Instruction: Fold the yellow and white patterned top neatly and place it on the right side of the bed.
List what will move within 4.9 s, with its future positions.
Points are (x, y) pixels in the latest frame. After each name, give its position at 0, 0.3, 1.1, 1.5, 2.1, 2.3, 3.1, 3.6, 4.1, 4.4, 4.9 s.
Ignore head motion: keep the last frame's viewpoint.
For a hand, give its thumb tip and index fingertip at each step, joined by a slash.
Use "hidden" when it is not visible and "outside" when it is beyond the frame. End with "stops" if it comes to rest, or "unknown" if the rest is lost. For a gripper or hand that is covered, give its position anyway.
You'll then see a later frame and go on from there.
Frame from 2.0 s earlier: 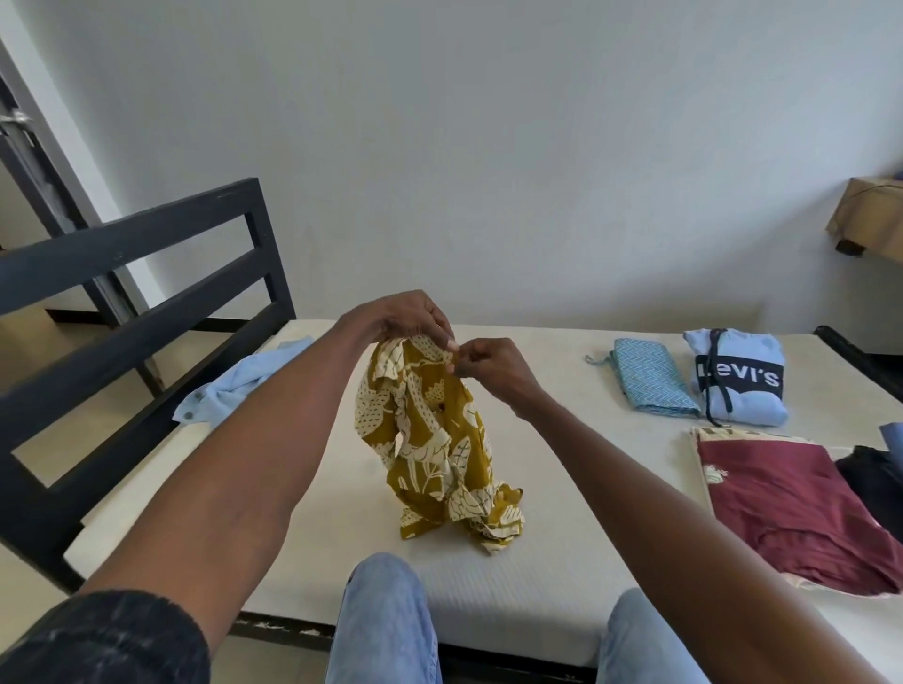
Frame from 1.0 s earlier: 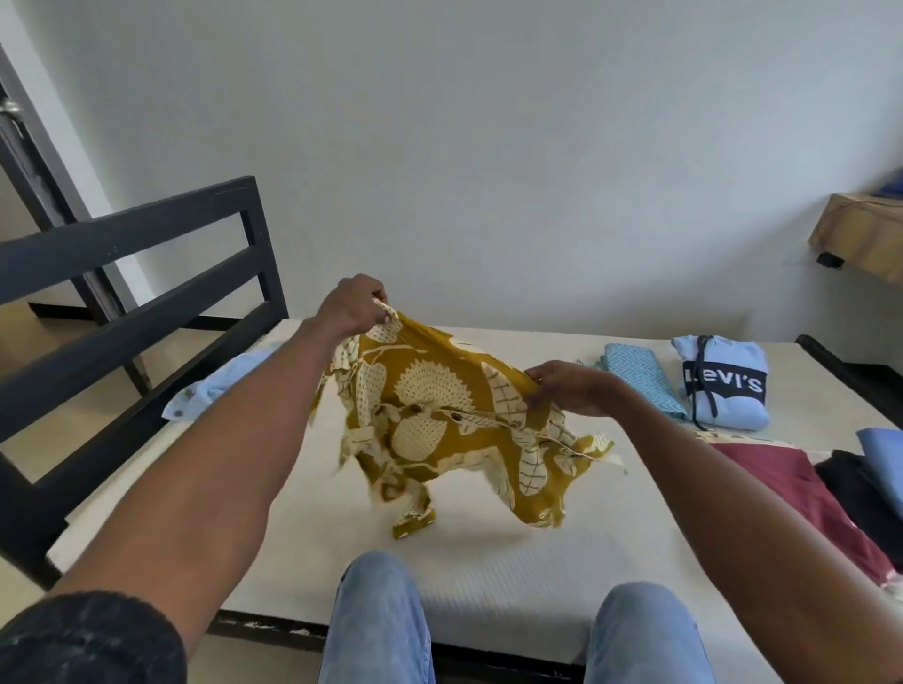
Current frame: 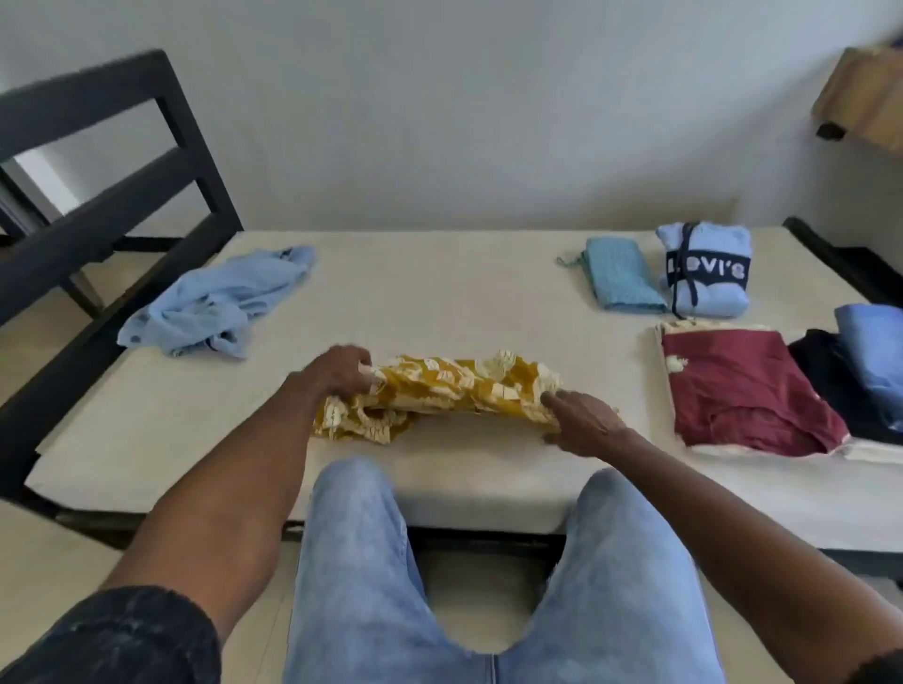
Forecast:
yellow and white patterned top: (449, 389) (458, 424) (455, 430) (453, 411) (447, 352) (466, 287) (468, 305) (477, 382) (483, 385) (484, 391) (473, 393)
left hand: (368, 385)/(369, 370) (373, 472)/(364, 471) (355, 494)/(354, 491) (343, 449)/(345, 439) (344, 308)/(342, 309) (361, 223)/(359, 227) (341, 333)/(350, 312) (406, 451)/(370, 464) (410, 429)/(403, 442) (359, 411)/(336, 421) (306, 414)/(303, 421)
right hand: (544, 429)/(547, 404) (575, 492)/(573, 499) (541, 482)/(530, 475) (548, 459)/(542, 448) (592, 301)/(589, 306) (597, 239)/(597, 240) (590, 324)/(583, 326) (608, 434)/(608, 436) (546, 440)/(544, 433) (465, 440)/(457, 429) (400, 518)/(400, 518)

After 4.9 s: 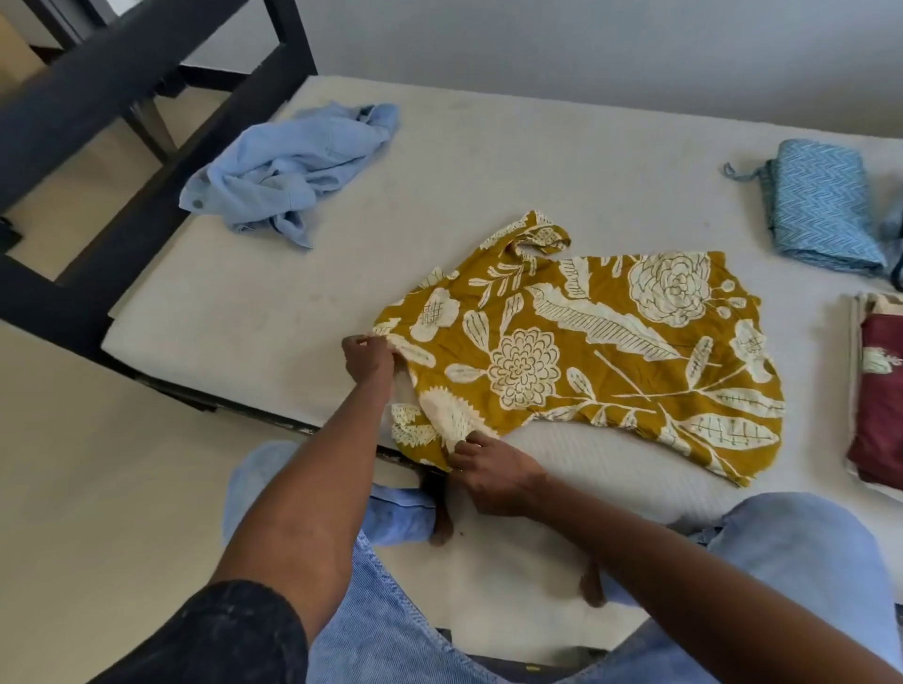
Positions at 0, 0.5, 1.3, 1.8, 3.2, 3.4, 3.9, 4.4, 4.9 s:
yellow and white patterned top: (581, 353) (577, 337) (567, 338) (575, 343) (589, 333) (582, 336) (582, 333) (589, 337) (594, 347)
left hand: (375, 335)/(369, 341) (422, 298)/(421, 294) (489, 165)/(493, 165) (548, 253)/(538, 256) (433, 425)/(431, 430) (430, 421)/(430, 427) (473, 406)/(459, 398) (512, 425)/(526, 400) (516, 437)/(521, 414)
right hand: (469, 487)/(467, 484) (573, 347)/(566, 355) (586, 226)/(595, 243) (676, 259)/(681, 254) (467, 433)/(471, 430) (457, 433)/(463, 430) (592, 455)/(593, 449) (766, 465)/(781, 464) (749, 483)/(752, 467)

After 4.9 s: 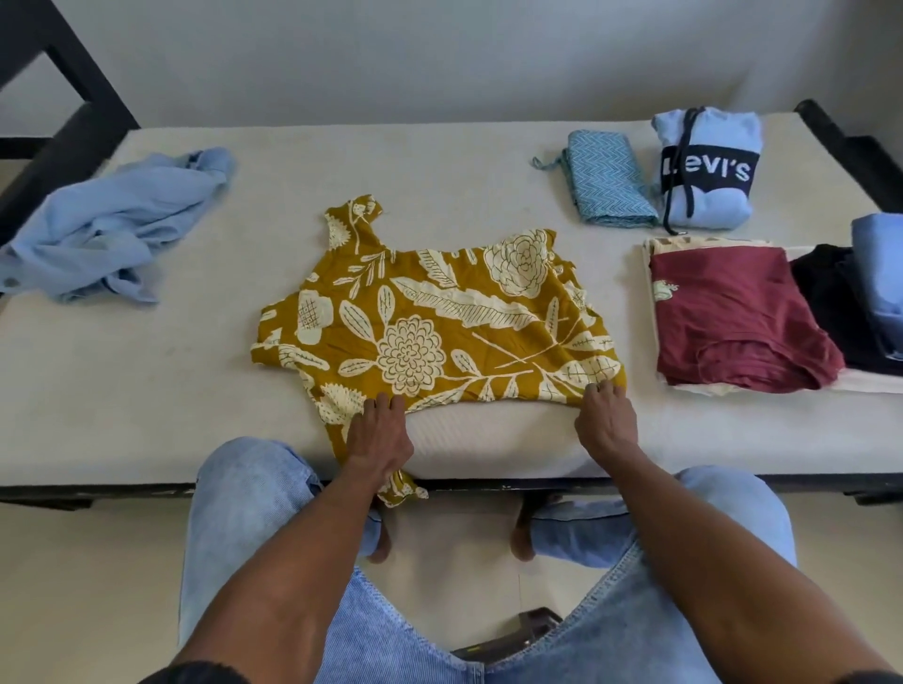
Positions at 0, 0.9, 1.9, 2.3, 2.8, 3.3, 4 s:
yellow and white patterned top: (443, 331) (439, 310) (438, 302) (428, 299) (435, 299) (435, 300) (424, 312)
left hand: (393, 430)/(395, 409) (359, 382)/(374, 373) (271, 341)/(257, 349) (272, 338)/(261, 335) (300, 344)/(291, 329) (328, 342)/(317, 350) (354, 308)/(359, 304)
right hand: (590, 412)/(592, 399) (602, 343)/(599, 350) (401, 346)/(402, 357) (341, 355)/(347, 354) (370, 314)/(366, 319) (382, 334)/(368, 322) (352, 223)/(362, 228)

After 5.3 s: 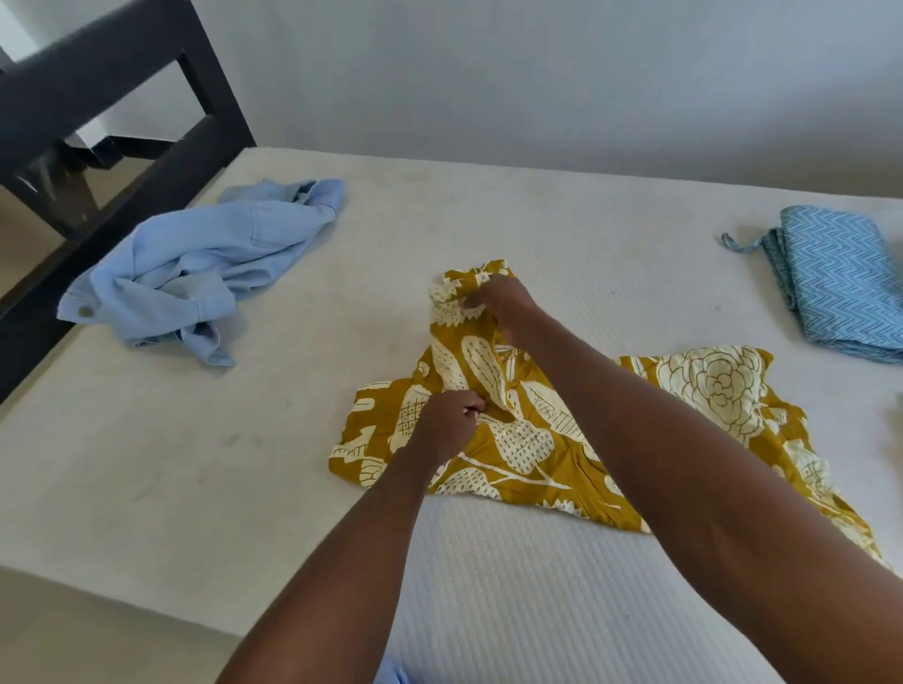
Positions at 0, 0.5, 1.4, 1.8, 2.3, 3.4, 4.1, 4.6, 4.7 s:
yellow and white patterned top: (571, 440) (615, 474) (607, 437) (597, 436) (591, 440) (583, 436) (607, 480) stops
left hand: (471, 409)/(483, 404) (458, 398)/(466, 408) (470, 414)/(479, 439) (484, 408)/(479, 405) (497, 474)/(494, 432) (530, 346)/(532, 337) (488, 509)/(498, 499) (569, 514)/(581, 480) (567, 511)/(574, 484)
right hand: (465, 313)/(469, 298) (533, 469)/(494, 470) (570, 445)/(574, 435) (606, 481)/(618, 486) (590, 516)/(589, 473) (741, 369)/(727, 346) (805, 558)/(790, 541) (816, 545)/(799, 527) (784, 540)/(771, 514)

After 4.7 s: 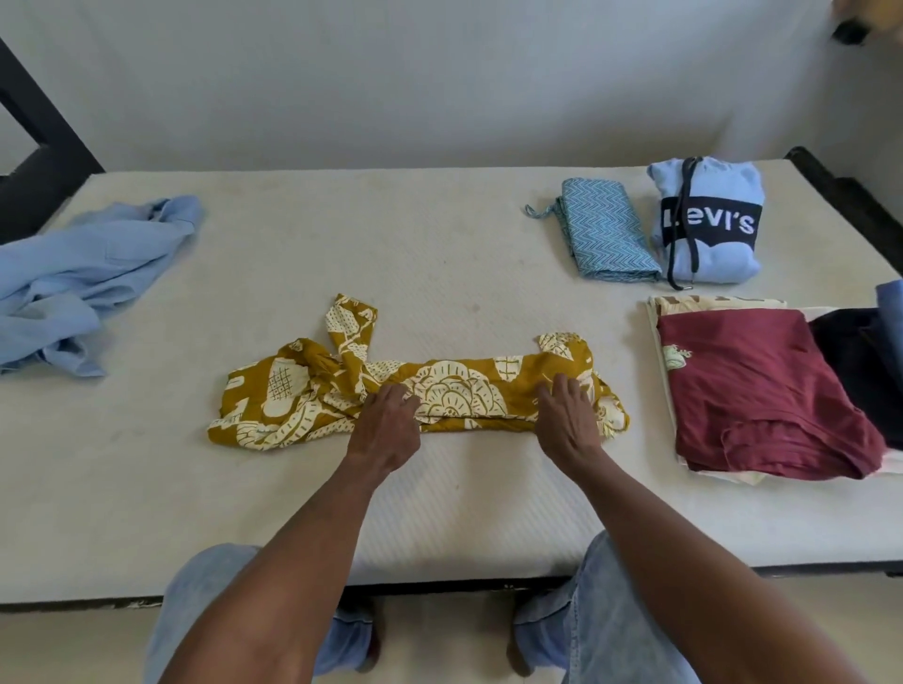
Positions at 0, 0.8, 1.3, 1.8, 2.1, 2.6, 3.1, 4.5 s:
yellow and white patterned top: (430, 394) (407, 402) (411, 399) (416, 407) (415, 398) (398, 401) (395, 395) (416, 396)
left hand: (407, 425)/(413, 406) (322, 392)/(322, 392) (252, 380)/(289, 387) (269, 465)/(252, 439) (270, 431)/(311, 417) (291, 407)/(288, 406) (303, 368)/(306, 366) (535, 409)/(512, 357)
right hand: (551, 407)/(547, 395) (354, 329)/(379, 307) (276, 425)/(262, 422) (322, 575)/(305, 566) (283, 491)/(283, 482) (369, 345)/(370, 347) (421, 385)/(426, 358) (544, 359)/(542, 342)

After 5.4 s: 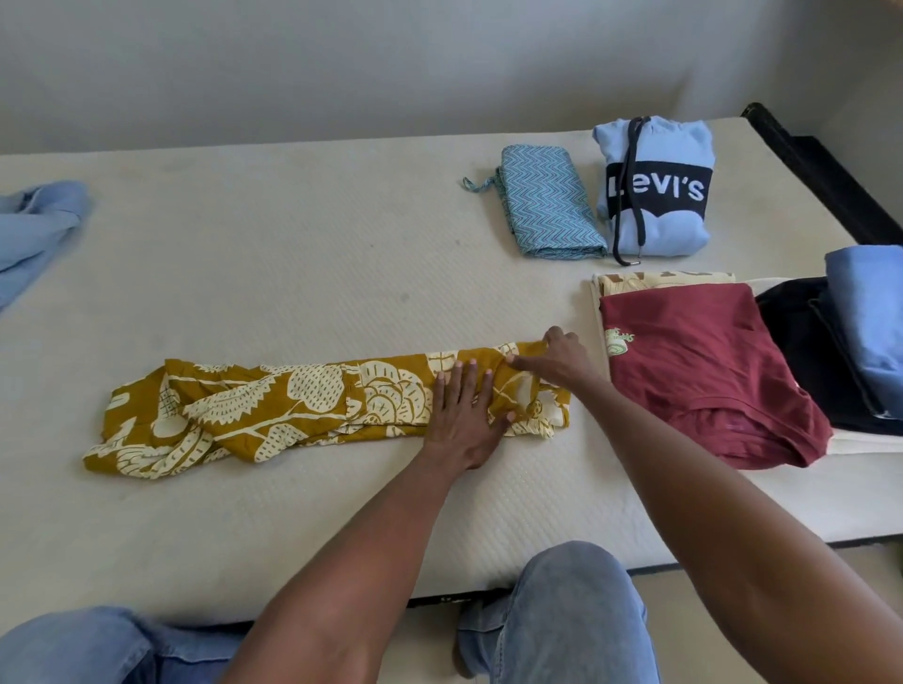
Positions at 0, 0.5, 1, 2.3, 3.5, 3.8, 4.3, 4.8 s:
yellow and white patterned top: (336, 403) (334, 404) (256, 407) (209, 425) (502, 433) (600, 318) (559, 372) (558, 373)
left hand: (515, 406)/(483, 360) (529, 412)/(500, 369) (289, 354)/(321, 329) (144, 442)/(137, 473) (486, 382)/(484, 359) (588, 277)/(578, 244) (531, 452)/(538, 443) (450, 420)/(474, 381)
right hand: (508, 358)/(546, 343) (527, 362)/(531, 360) (292, 267)/(313, 295) (199, 375)/(206, 366) (552, 389)/(544, 350) (644, 288)/(658, 281) (633, 418)/(621, 420) (558, 408)/(547, 404)

